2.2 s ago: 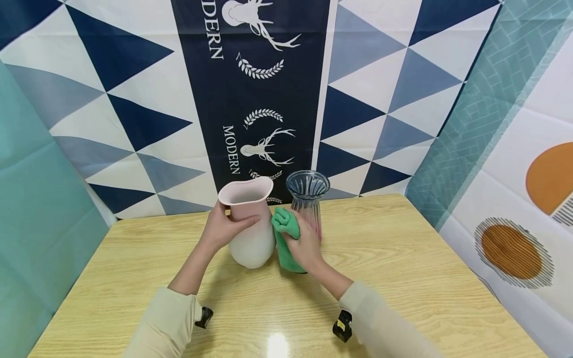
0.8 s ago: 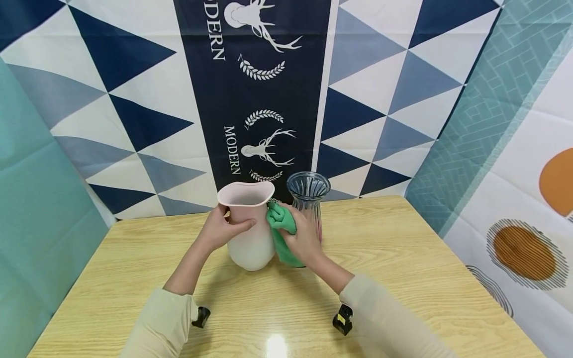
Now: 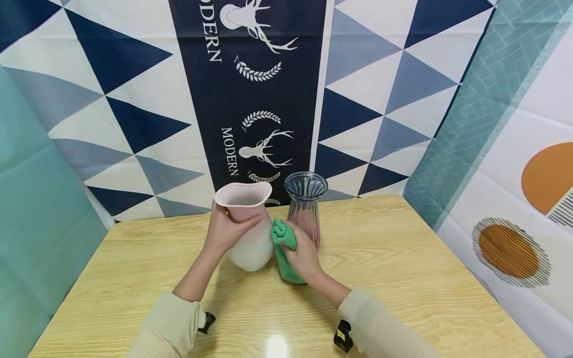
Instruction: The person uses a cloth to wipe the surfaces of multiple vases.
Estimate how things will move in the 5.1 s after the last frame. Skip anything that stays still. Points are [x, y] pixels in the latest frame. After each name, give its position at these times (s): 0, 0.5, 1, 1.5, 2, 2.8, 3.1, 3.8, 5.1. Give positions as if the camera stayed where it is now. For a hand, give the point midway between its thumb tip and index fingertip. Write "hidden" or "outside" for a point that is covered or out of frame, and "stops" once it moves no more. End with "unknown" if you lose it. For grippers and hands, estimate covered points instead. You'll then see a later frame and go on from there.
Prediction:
green cloth: [284, 248] [286, 240] [281, 226] [277, 228] [279, 231] [282, 243] [283, 248] [284, 250] [276, 222]
right hand: [290, 231] [292, 224] [285, 210] [280, 212] [282, 218] [288, 229] [289, 234] [290, 237] [281, 206]

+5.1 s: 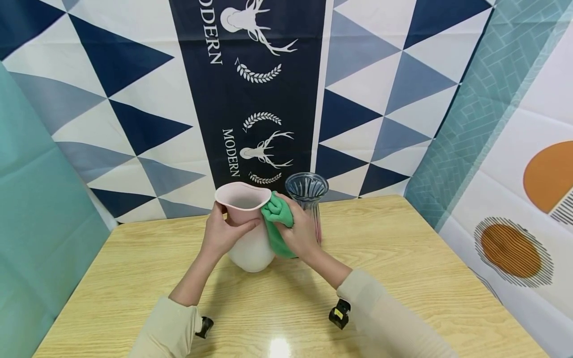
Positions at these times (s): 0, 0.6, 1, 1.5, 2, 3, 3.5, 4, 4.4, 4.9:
green cloth: [278, 223] [277, 226] [278, 231] [280, 236] [281, 241] [284, 253] [284, 240] [278, 223] [278, 225] [278, 229]
right hand: [282, 206] [281, 210] [282, 215] [285, 222] [286, 227] [290, 238] [289, 224] [282, 207] [281, 208] [280, 212]

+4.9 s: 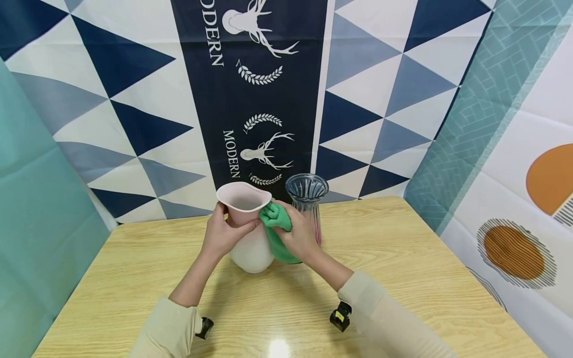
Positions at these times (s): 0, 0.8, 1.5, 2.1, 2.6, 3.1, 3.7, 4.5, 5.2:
green cloth: [278, 230] [282, 239] [284, 249] [286, 256] [289, 245] [282, 227] [279, 225] [282, 233] [285, 246]
right hand: [281, 213] [285, 225] [288, 233] [291, 241] [293, 229] [286, 211] [282, 209] [284, 219] [288, 230]

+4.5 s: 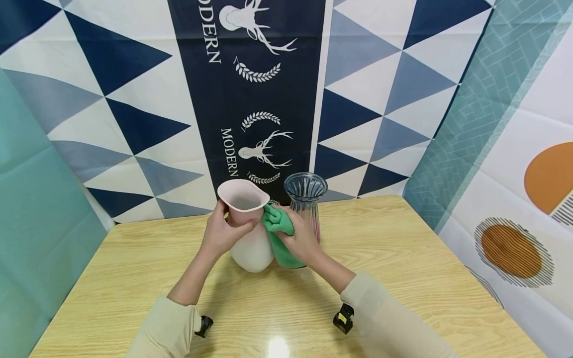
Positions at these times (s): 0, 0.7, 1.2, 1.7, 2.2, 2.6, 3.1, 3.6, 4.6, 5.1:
green cloth: [280, 233] [283, 245] [286, 253] [286, 255] [287, 246] [282, 234] [279, 227] [279, 230] [285, 254] [286, 257]
right hand: [282, 218] [287, 230] [289, 237] [290, 238] [292, 230] [285, 218] [280, 210] [280, 216] [289, 238] [290, 240]

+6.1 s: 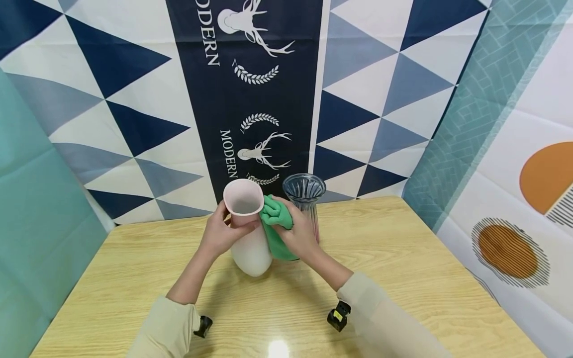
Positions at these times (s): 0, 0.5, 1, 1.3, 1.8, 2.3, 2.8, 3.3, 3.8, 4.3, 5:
green cloth: [278, 226] [278, 229] [281, 241] [283, 250] [285, 252] [281, 229] [277, 219] [276, 222] [279, 233] [280, 243] [283, 251]
right hand: [280, 210] [279, 215] [284, 227] [287, 235] [288, 237] [284, 215] [280, 204] [277, 209] [281, 220] [284, 227] [285, 235]

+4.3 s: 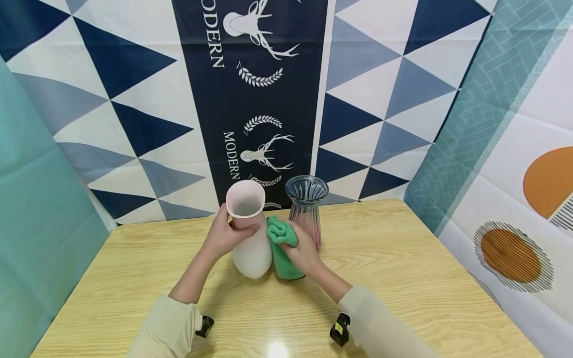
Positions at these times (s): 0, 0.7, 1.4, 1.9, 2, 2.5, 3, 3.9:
green cloth: [283, 245] [285, 253] [300, 248] [320, 241] [324, 239] [341, 230] [341, 228] [336, 227]
left hand: [259, 211] [259, 214] [250, 220] [252, 230] [256, 233] [284, 230] [302, 215] [306, 204]
right hand: [286, 229] [288, 237] [303, 231] [325, 224] [330, 223] [348, 214] [350, 211] [343, 209]

